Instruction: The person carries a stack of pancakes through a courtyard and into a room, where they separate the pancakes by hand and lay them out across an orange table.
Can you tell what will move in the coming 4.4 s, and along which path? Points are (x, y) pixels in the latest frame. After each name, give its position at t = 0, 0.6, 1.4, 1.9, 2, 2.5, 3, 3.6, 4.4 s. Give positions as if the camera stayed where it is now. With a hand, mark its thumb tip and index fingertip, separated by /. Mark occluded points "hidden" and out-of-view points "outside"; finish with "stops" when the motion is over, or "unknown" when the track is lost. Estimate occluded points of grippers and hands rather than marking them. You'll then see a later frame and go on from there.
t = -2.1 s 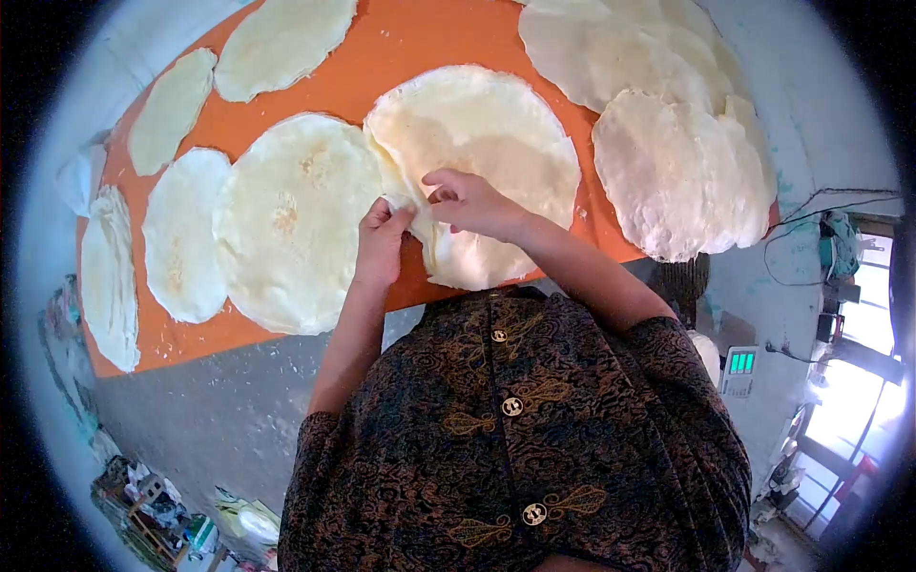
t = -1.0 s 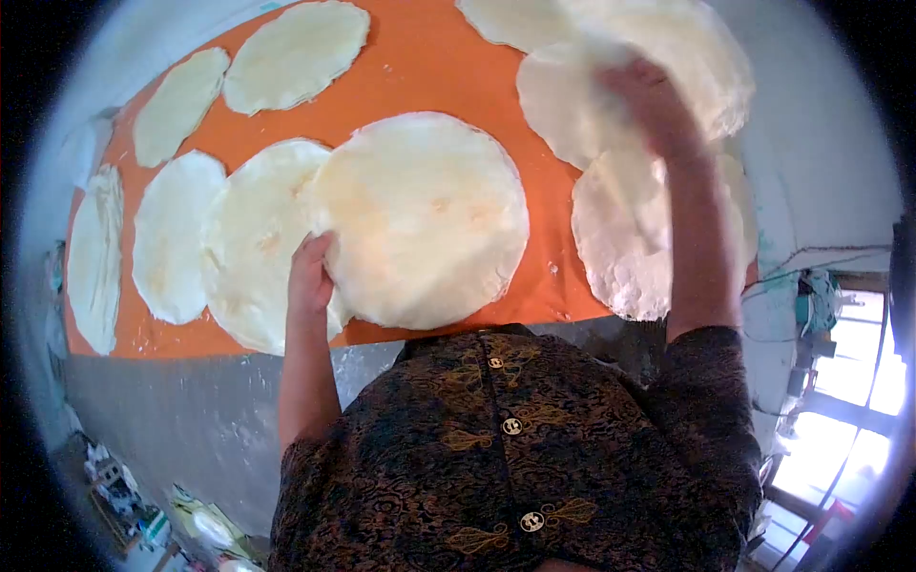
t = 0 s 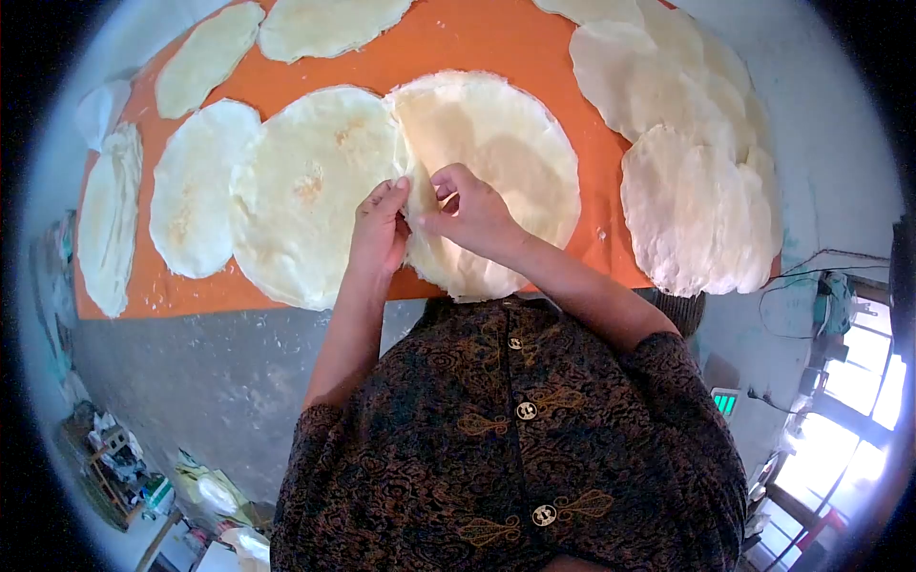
thin round pancake: (487, 174) (487, 176) (488, 182) (662, 160) (708, 178) (606, 128) stops
thin round pancake: hidden hidden hidden (438, 176) (439, 175) (436, 177) (427, 176) (413, 180) (730, 101)
left hand: (400, 181)/(409, 183) (416, 213)/(416, 202) (391, 172)/(397, 176) (338, 183)/(351, 179) (339, 182)/(353, 178) (339, 183)/(350, 181) (341, 179)/(355, 170) (328, 174)/(348, 173) (345, 211)/(351, 200)
right hand: (427, 216)/(439, 189) (438, 206)/(438, 208) (443, 147)/(441, 149) (763, 161)/(750, 148) (803, 159)/(790, 146) (578, 130)/(575, 108) (406, 215)/(406, 162) (392, 242)/(390, 214) (777, 76)/(775, 67)

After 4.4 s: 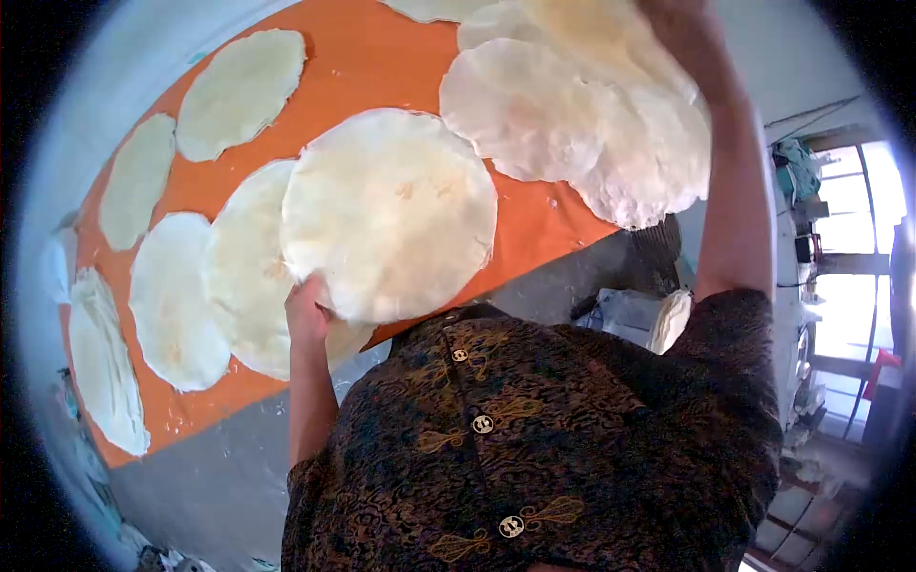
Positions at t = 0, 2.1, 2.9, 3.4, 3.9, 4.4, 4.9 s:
thin round pancake: (389, 214) (447, 8) (444, 39) (444, 39) (444, 39) (444, 39) hidden
thin round pancake: hidden (331, 218) (314, 245) (319, 249) (383, 202) (565, 53) outside
left hand: (315, 275)/(317, 263) (267, 283)/(271, 279) (286, 266)/(291, 265) (286, 265)/(293, 260) (251, 270)/(259, 264) (239, 293)/(244, 285) (245, 302)/(249, 298)
right hand: outside (403, 12)/(396, 12) (294, 262)/(299, 262) (308, 271)/(313, 271) (426, 144)/(410, 147) outside (353, 19)/(348, 3)

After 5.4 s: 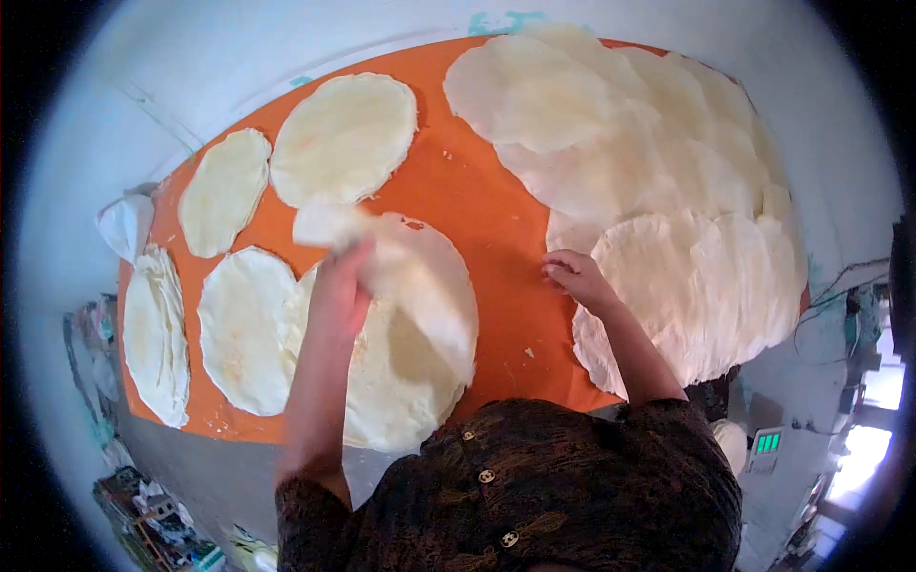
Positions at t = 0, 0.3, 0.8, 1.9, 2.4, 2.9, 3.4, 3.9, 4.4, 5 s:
thin round pancake: (401, 279) (432, 114) (485, 146) (485, 146) (485, 146) (485, 146) (485, 146) (485, 146) (485, 146) hidden
thin round pancake: (369, 357) (369, 357) (369, 357) (352, 367) (386, 324) (567, 223) hidden hidden hidden hidden
thin round pancake: hidden hidden hidden hidden (372, 348) (383, 339) (365, 362) (371, 361) (381, 351) (465, 445)
thin round pancake: hidden hidden hidden hidden hidden hidden hidden hidden (315, 414) (348, 393)
left hand: (363, 242)/(366, 227) (387, 101)/(395, 88) (308, 376)/(303, 373) (303, 408)/(305, 395) (310, 404)/(310, 394) (308, 409)/(308, 394) (305, 429)/(310, 413) (316, 423)/(319, 413) (316, 405)/(317, 397) (314, 404)/(317, 394)
right hand: (549, 269)/(544, 263) (594, 296)/(589, 292) (544, 321)/(540, 310) (338, 411)/(337, 400) (431, 294)/(438, 285) (569, 240)/(583, 229) (323, 447)/(321, 406) (335, 424)/(328, 416) (394, 327)/(395, 325) (608, 374)/(610, 354)

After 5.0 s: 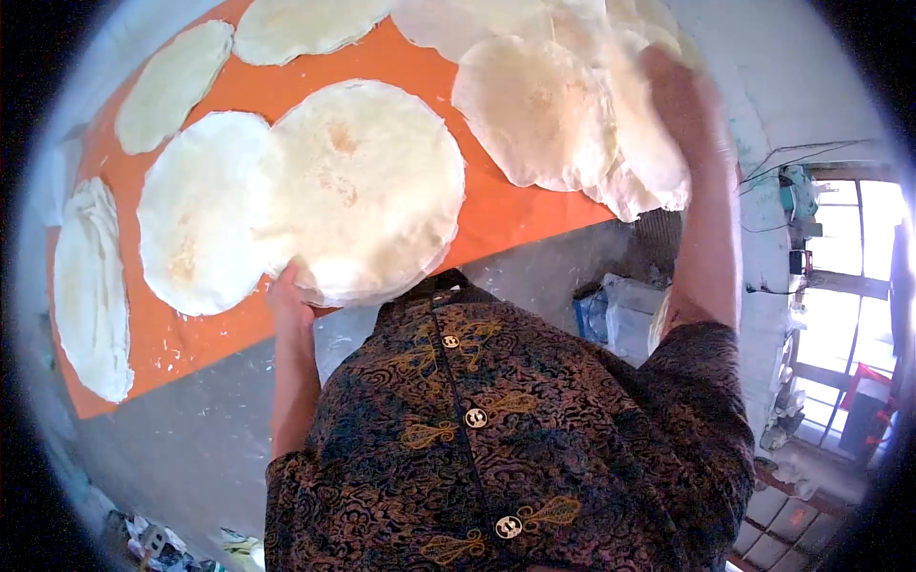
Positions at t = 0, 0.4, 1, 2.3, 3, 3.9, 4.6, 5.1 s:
thin round pancake: (361, 190) (349, 194) (346, 191) (527, 64) (468, 85) stops
thin round pancake: hidden hidden hidden (346, 189) (332, 209) (329, 209) (320, 205) (337, 70)
left hand: (293, 260)/(293, 253) (290, 254)/(294, 242) (309, 252)/(311, 241) (270, 266)/(283, 261) (266, 285)/(268, 281) (266, 278)/(271, 268) (276, 261)/(278, 267) (184, 282)/(185, 281)
right hand: (653, 71)/(648, 63) (414, 193)/(424, 164) (322, 251)/(324, 239) (491, 22)/(496, 23) (474, 152)/(493, 123) (401, 186)/(399, 159) (303, 239)/(296, 227) outside

